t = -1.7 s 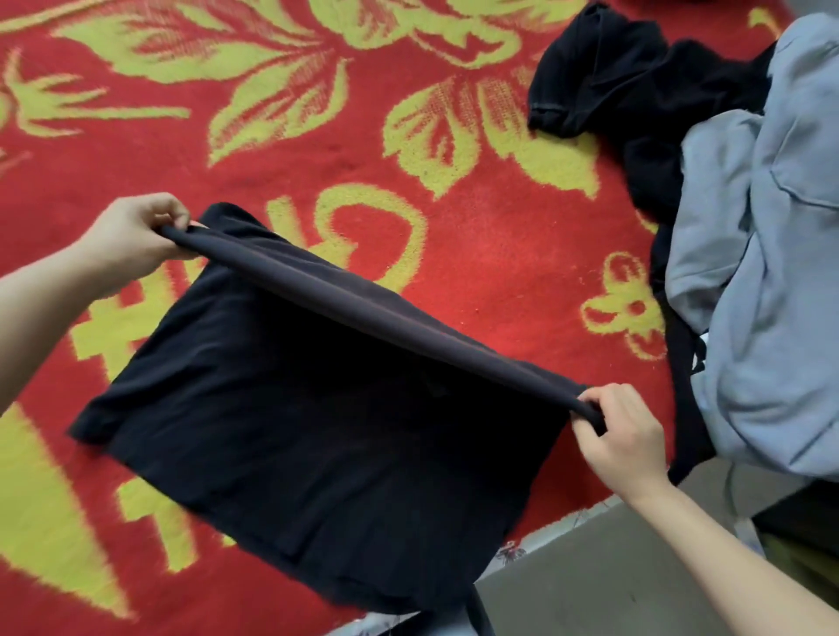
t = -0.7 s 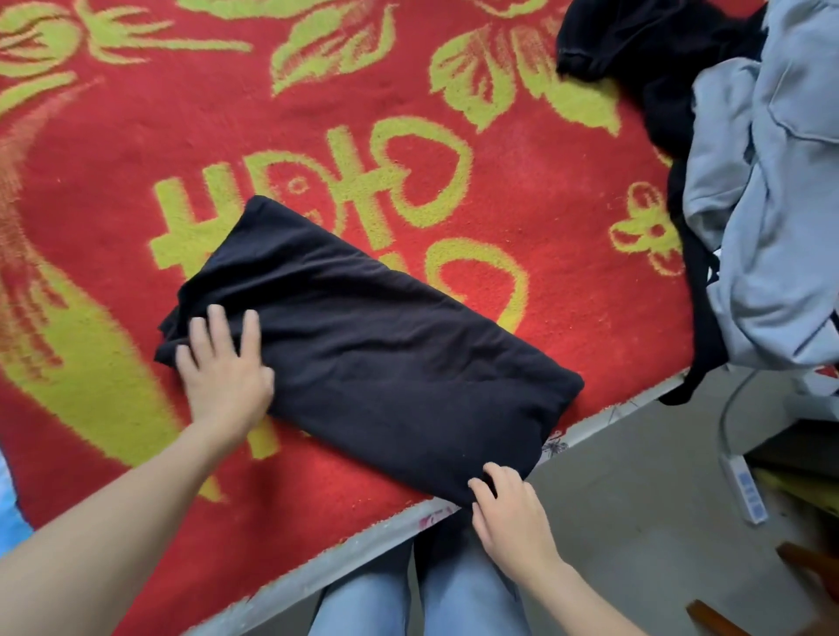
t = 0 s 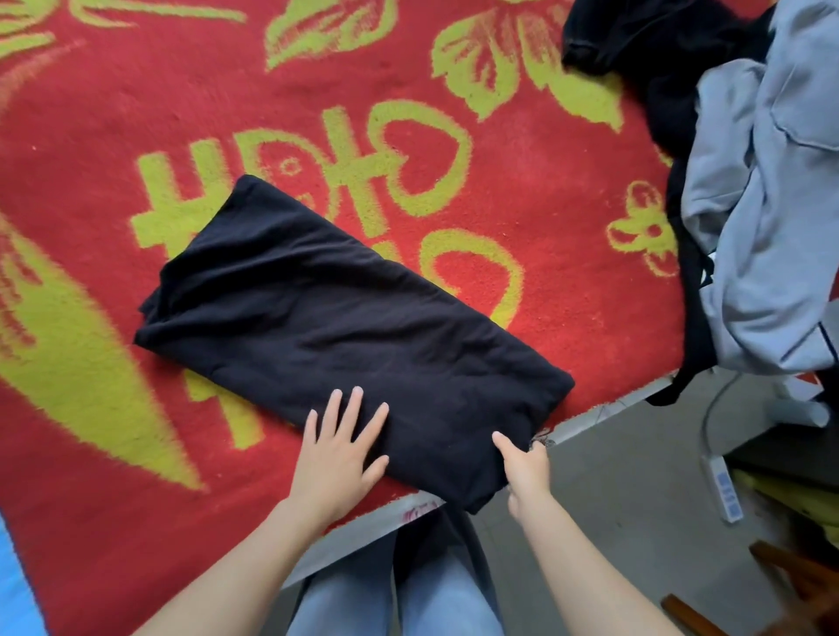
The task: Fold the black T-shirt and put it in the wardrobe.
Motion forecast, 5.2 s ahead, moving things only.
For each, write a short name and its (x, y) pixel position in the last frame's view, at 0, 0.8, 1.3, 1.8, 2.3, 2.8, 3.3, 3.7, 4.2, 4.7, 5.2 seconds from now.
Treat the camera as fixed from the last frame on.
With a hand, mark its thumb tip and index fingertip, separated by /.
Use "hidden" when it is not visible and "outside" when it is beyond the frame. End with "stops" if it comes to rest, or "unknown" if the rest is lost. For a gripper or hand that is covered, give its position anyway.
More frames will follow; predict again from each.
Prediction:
black T-shirt: (361, 341) (352, 342) (257, 304) (257, 283) (250, 285) (240, 373) outside hidden hidden hidden outside
left hand: (388, 455)/(384, 400) (387, 427)/(372, 375) (155, 368)/(166, 360) (328, 448)/(300, 378) (291, 382)/(304, 361) (254, 460)/(289, 411) outside unknown
right hand: (491, 435)/(515, 437) (466, 385)/(482, 372) (176, 235)/(224, 196) (412, 369)/(363, 331) (403, 293)/(366, 283) (355, 346)/(321, 340) outside unknown

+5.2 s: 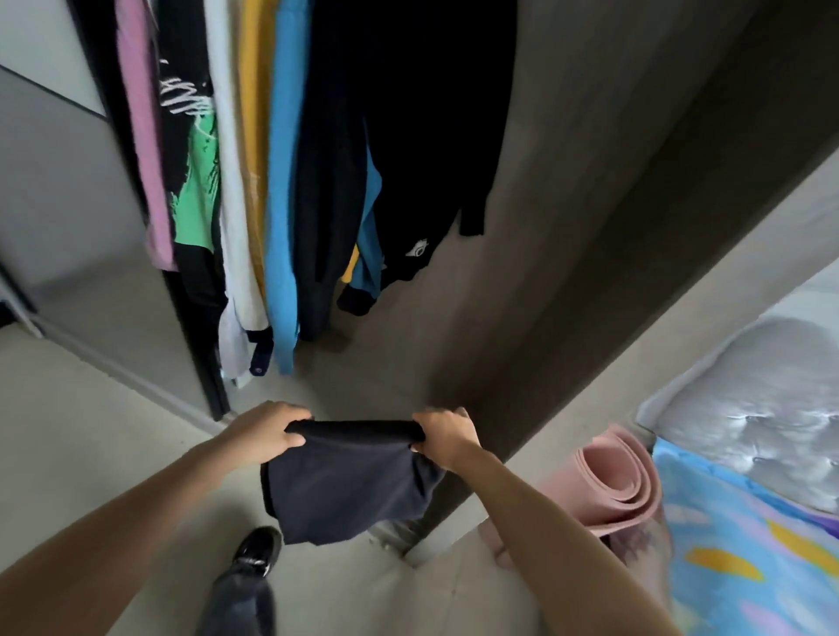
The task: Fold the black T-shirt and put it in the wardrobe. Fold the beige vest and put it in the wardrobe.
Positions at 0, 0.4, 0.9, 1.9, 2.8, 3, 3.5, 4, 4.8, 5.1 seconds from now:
black T-shirt: (351, 477) (361, 418) (393, 401) (429, 406) (429, 406) (429, 406) hidden hidden hidden hidden
left hand: (301, 435)/(311, 422) (333, 380)/(346, 374) (358, 392)/(370, 382) (395, 441)/(407, 425) (422, 408)/(436, 403) (462, 465)/(470, 480) outside unknown
right hand: (413, 436)/(410, 425) (409, 423)/(412, 419) (428, 403)/(429, 398) (437, 466)/(440, 441) (451, 491)/(471, 475) (496, 623)/(535, 618) unknown

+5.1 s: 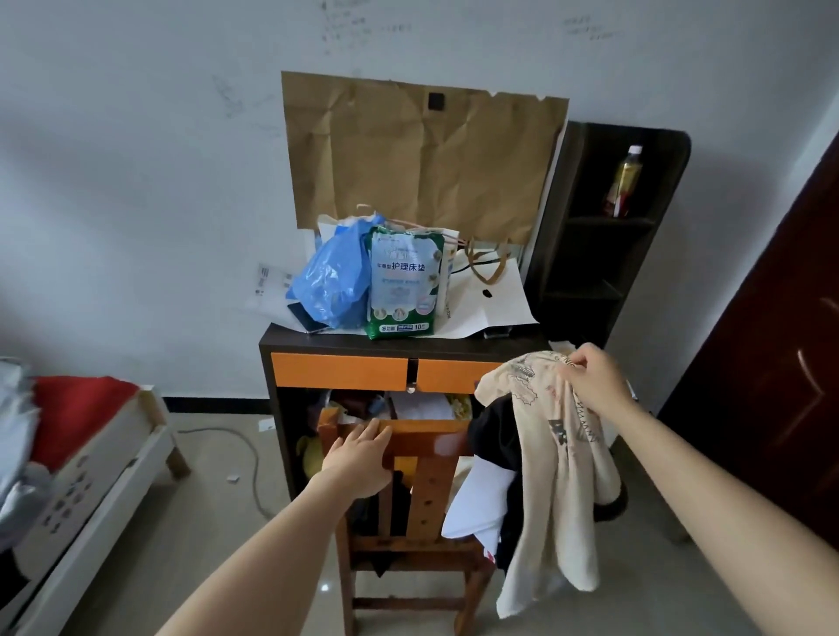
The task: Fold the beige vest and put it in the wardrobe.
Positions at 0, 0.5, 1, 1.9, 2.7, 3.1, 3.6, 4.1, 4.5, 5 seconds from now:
beige printed vest with dark trim: (557, 459) (500, 385) outside hidden hidden hidden outside hidden hidden hidden
left hand: (384, 465)/(390, 417) (377, 404)/(347, 368) outside unknown
right hand: (560, 364)/(566, 369) (473, 241)/(487, 244) outside unknown

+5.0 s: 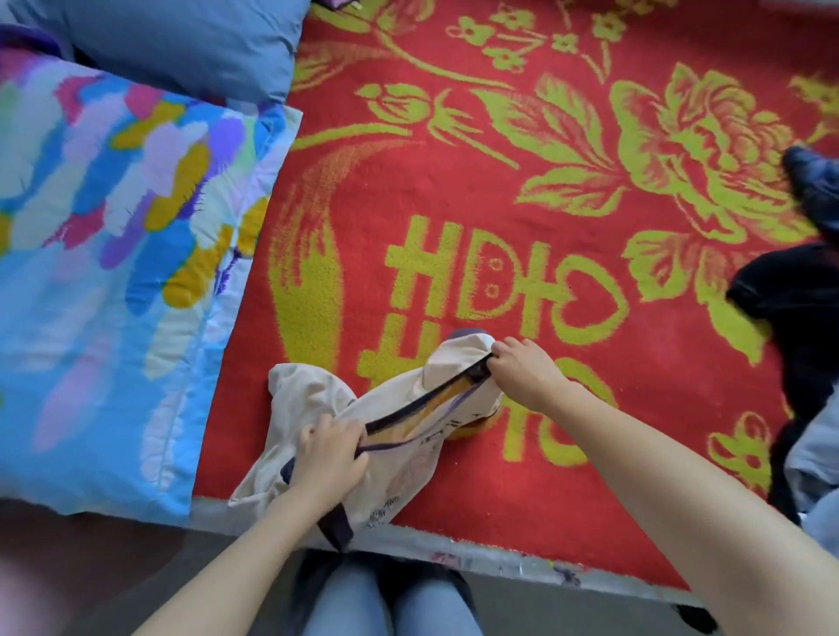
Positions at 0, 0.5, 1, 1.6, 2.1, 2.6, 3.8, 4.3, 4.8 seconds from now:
beige printed vest with dark trim: (374, 439) (377, 325) hidden hidden hidden hidden hidden outside (386, 306)
left hand: (364, 443)/(363, 438) outside unknown
right hand: (497, 364)/(494, 367) outside unknown

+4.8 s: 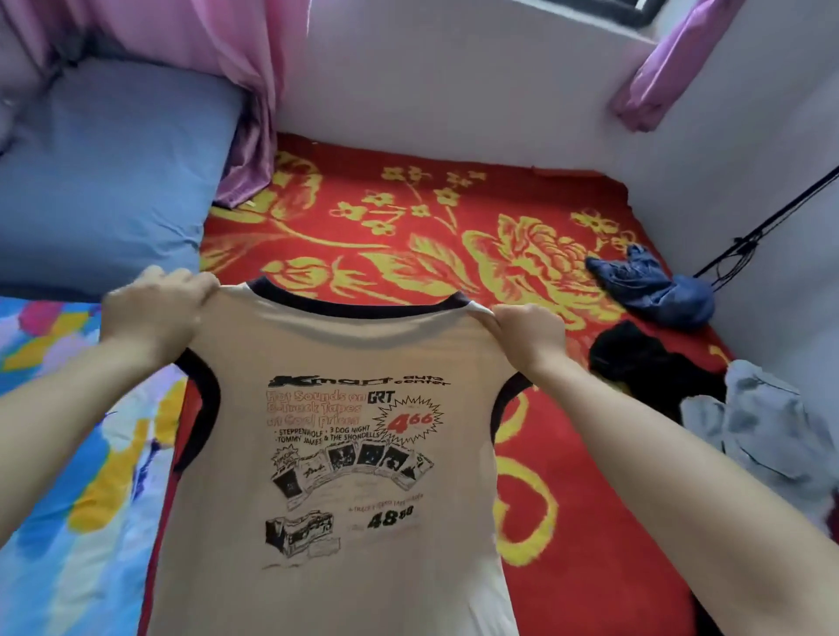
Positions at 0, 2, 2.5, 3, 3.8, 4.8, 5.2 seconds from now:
beige printed vest with dark trim: (341, 472) (337, 526) (330, 512) (326, 516) (341, 490) (351, 559) (347, 561)
left hand: (183, 296)/(203, 289) (242, 486)/(231, 487) (189, 446)/(189, 438) (181, 444)/(187, 439) (241, 403)/(234, 402) (239, 535)/(212, 545) (216, 472)/(203, 476)
right hand: (471, 302)/(509, 334) (423, 441)/(434, 440) (448, 410)/(456, 394) (407, 444)/(408, 415) (456, 383)/(451, 386) (474, 515)/(471, 496) (441, 457)/(436, 439)

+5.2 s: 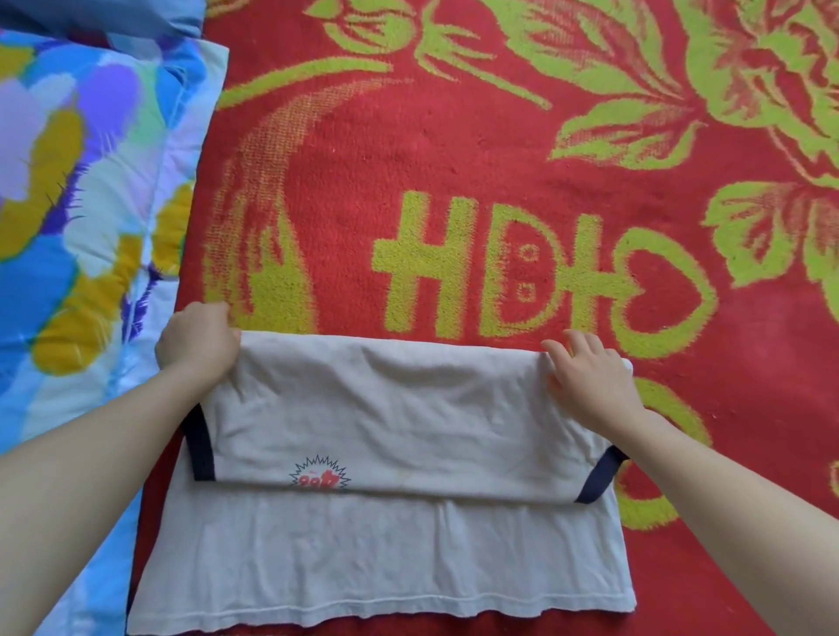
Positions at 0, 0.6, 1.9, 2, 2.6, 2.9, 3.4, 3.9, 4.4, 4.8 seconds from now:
beige printed vest with dark trim: (393, 475) (390, 474) (391, 482) (391, 477) (390, 478) (386, 477) (298, 497) (280, 479) (282, 472) (299, 471)
left hand: (232, 325)/(216, 325) (164, 289)/(142, 281) (297, 512)/(276, 473) (336, 502)/(332, 437) (257, 425)/(224, 384) (387, 515)/(367, 482) (209, 442)/(230, 418) (316, 565)/(277, 487) (309, 588)/(299, 482) (262, 489)/(289, 465)
right hand: (552, 364)/(547, 336) (559, 375)/(546, 345) (532, 503)/(555, 492) (482, 493)/(498, 447) (605, 444)/(651, 425) (582, 443)/(617, 441) (330, 448)/(378, 339) (427, 566)/(381, 507) (386, 492)/(368, 493) (396, 476)/(384, 479)

